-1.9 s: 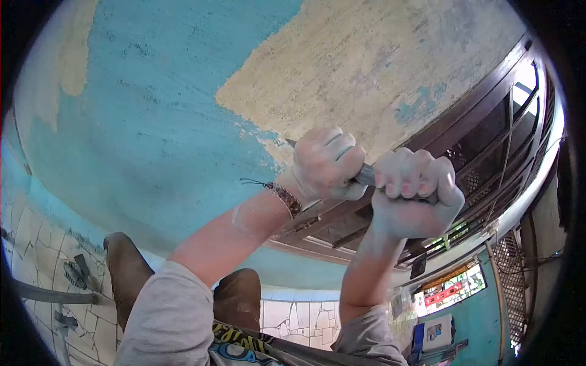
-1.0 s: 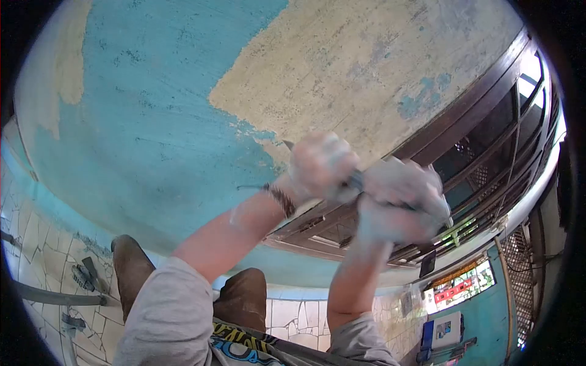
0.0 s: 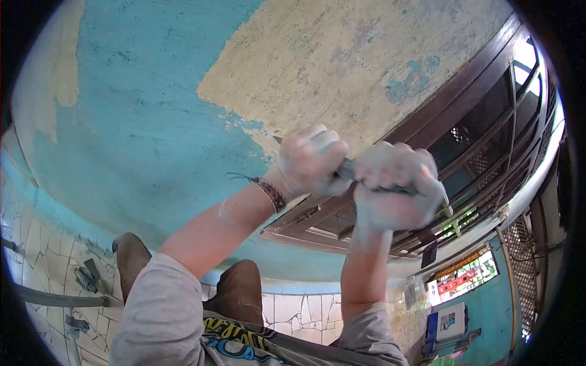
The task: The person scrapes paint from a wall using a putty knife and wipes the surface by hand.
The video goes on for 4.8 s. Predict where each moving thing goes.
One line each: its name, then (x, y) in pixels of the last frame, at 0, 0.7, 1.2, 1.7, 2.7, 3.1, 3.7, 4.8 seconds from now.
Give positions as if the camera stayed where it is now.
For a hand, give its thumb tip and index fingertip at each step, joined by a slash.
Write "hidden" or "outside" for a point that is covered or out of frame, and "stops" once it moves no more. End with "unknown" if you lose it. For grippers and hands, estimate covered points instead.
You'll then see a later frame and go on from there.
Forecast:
putty knife with green-grey handle: (343, 167) (331, 163) (334, 167) (348, 180) (280, 199) (268, 202) (250, 271) (263, 290)
left hand: (346, 167)/(335, 154) (336, 166)/(329, 154) (338, 169)/(331, 155) (342, 172)/(335, 164) (273, 184)/(272, 150) (256, 184)/(262, 154) (197, 258)/(202, 233) (271, 226)/(295, 202)
right hand: (427, 171)/(404, 183) (410, 170)/(389, 177) (421, 186)/(396, 194) (429, 193)/(406, 199) (292, 230)/(288, 207) (278, 232)/(276, 207) (260, 284)/(255, 274) (267, 301)/(260, 297)

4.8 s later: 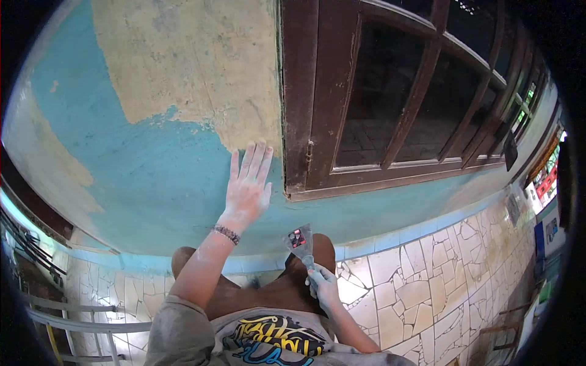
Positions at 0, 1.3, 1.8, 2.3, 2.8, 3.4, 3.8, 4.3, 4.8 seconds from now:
putty knife with green-grey handle: (307, 258) (309, 231) (308, 198) (307, 184) (311, 179) (304, 176) (310, 160) (292, 139) (299, 164)
left hand: (269, 186)/(271, 150) (265, 183)/(262, 155) (286, 214)/(277, 185) (297, 200)/(278, 169) (313, 192)/(283, 162) (314, 187)/(277, 160) (313, 176)/(285, 150) (288, 153)/(288, 138) (304, 180)/(275, 154)
right hand: (311, 270)/(308, 267) (318, 248)/(318, 239) (319, 216)/(323, 201) (323, 201)/(328, 189) (325, 192)/(328, 179) (320, 190)/(319, 176) (331, 176)/(335, 160) (317, 128)/(323, 133) (342, 164)/(331, 162)

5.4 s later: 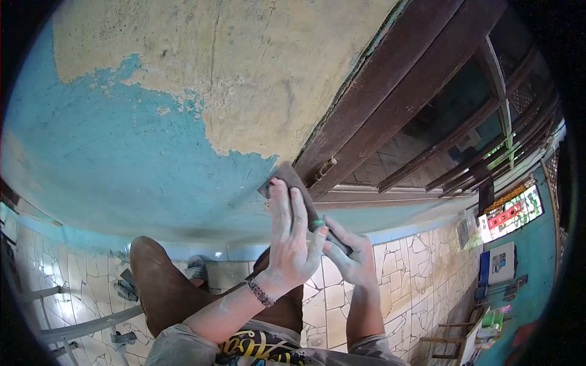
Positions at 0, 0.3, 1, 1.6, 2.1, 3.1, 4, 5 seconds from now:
putty knife with green-grey handle: (314, 221) (314, 222) (319, 236) (323, 236) (314, 229) (320, 229) (318, 222) (319, 219)
left hand: (320, 226)/(289, 187) (323, 233)/(291, 192) (329, 248)/(302, 208) (328, 254)/(302, 213) (324, 250)/(293, 201) (328, 248)/(305, 204) (325, 250)/(297, 197) (334, 254)/(303, 197)
right hand: (321, 245)/(325, 218) (322, 242)/(323, 218) (327, 256)/(329, 235) (326, 255)/(330, 232) (326, 249)/(327, 226) (326, 249)/(329, 229) (326, 242)/(329, 220) (328, 241)/(330, 218)

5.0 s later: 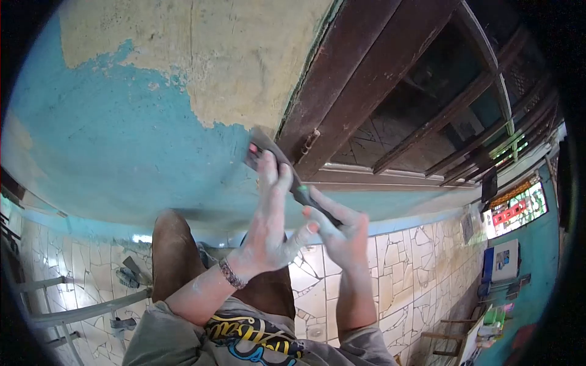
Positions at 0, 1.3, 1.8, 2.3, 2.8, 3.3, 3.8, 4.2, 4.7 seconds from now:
putty knife with green-grey handle: (300, 189) (269, 250) (242, 224) (183, 155) (172, 140) (168, 120) (176, 130) (176, 126) (168, 124)
left hand: (315, 225)/(283, 165) (200, 121)/(198, 73) (138, 85)/(115, 40) (134, 163)/(120, 125) (172, 117)/(194, 71) (169, 92)/(193, 43) (176, 96)/(203, 50) (176, 92)/(204, 46) (167, 86)/(192, 46)
right hand: (311, 213)/(314, 190) (281, 270)/(282, 255) (255, 259)/(250, 229) (197, 194)/(207, 133) (187, 157)/(197, 114) (185, 135)/(196, 90) (189, 148)/(200, 104) (193, 142)/(202, 100) (177, 136)/(192, 96)

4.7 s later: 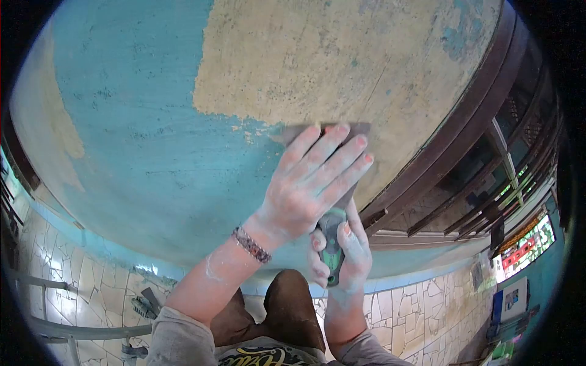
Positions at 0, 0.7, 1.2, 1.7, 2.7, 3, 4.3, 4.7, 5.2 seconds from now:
putty knife with green-grey handle: (332, 210) (310, 201) (305, 204) (291, 220) (280, 212) (283, 263) (360, 259) (393, 230) (386, 220)
left hand: (344, 185)/(362, 159) (324, 174)/(342, 145) (319, 180)/(338, 151) (305, 192)/(323, 162) (296, 183)/(318, 154) (284, 250)/(296, 227) (348, 265)/(363, 241) (396, 217)/(393, 211) (378, 254)/(355, 215)
right hand: (348, 222)/(335, 186) (327, 216)/(315, 179) (320, 220)/(311, 182) (307, 232)/(300, 197) (297, 220)/(297, 183) (288, 271)/(281, 255) (388, 276)/(385, 260) (468, 244)/(438, 248) (463, 243)/(434, 253)

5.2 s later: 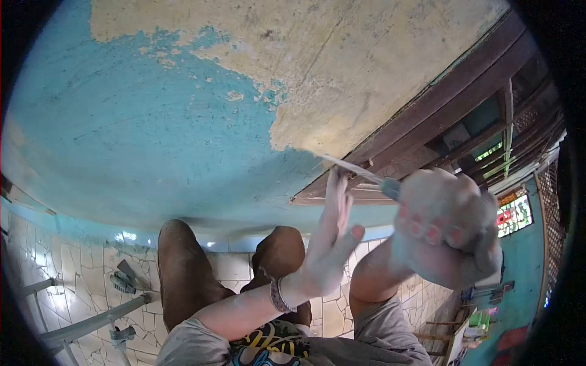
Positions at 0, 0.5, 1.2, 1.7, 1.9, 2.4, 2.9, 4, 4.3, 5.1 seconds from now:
putty knife with green-grey handle: (381, 182) (378, 178) (394, 185) (405, 196) (405, 198) (401, 207) (361, 215) (360, 214) (348, 213) (354, 216)
left hand: (365, 228)/(332, 169) (380, 209)/(349, 157) (380, 225)/(340, 158) (395, 237)/(351, 167) (391, 239)/(352, 174) (393, 232)/(360, 172) (367, 224)/(340, 180) (365, 227)/(333, 182) (365, 231)/(329, 183) (371, 241)/(339, 191)
right hand: (498, 241)/(458, 250) (485, 204)/(452, 220) (496, 232)/(462, 236) (483, 238)/(460, 241) (480, 239)/(457, 240) (474, 249)/(451, 251) (390, 237)/(380, 223) (365, 234)/(368, 220) (359, 237)/(362, 223) (363, 239)/(366, 225)

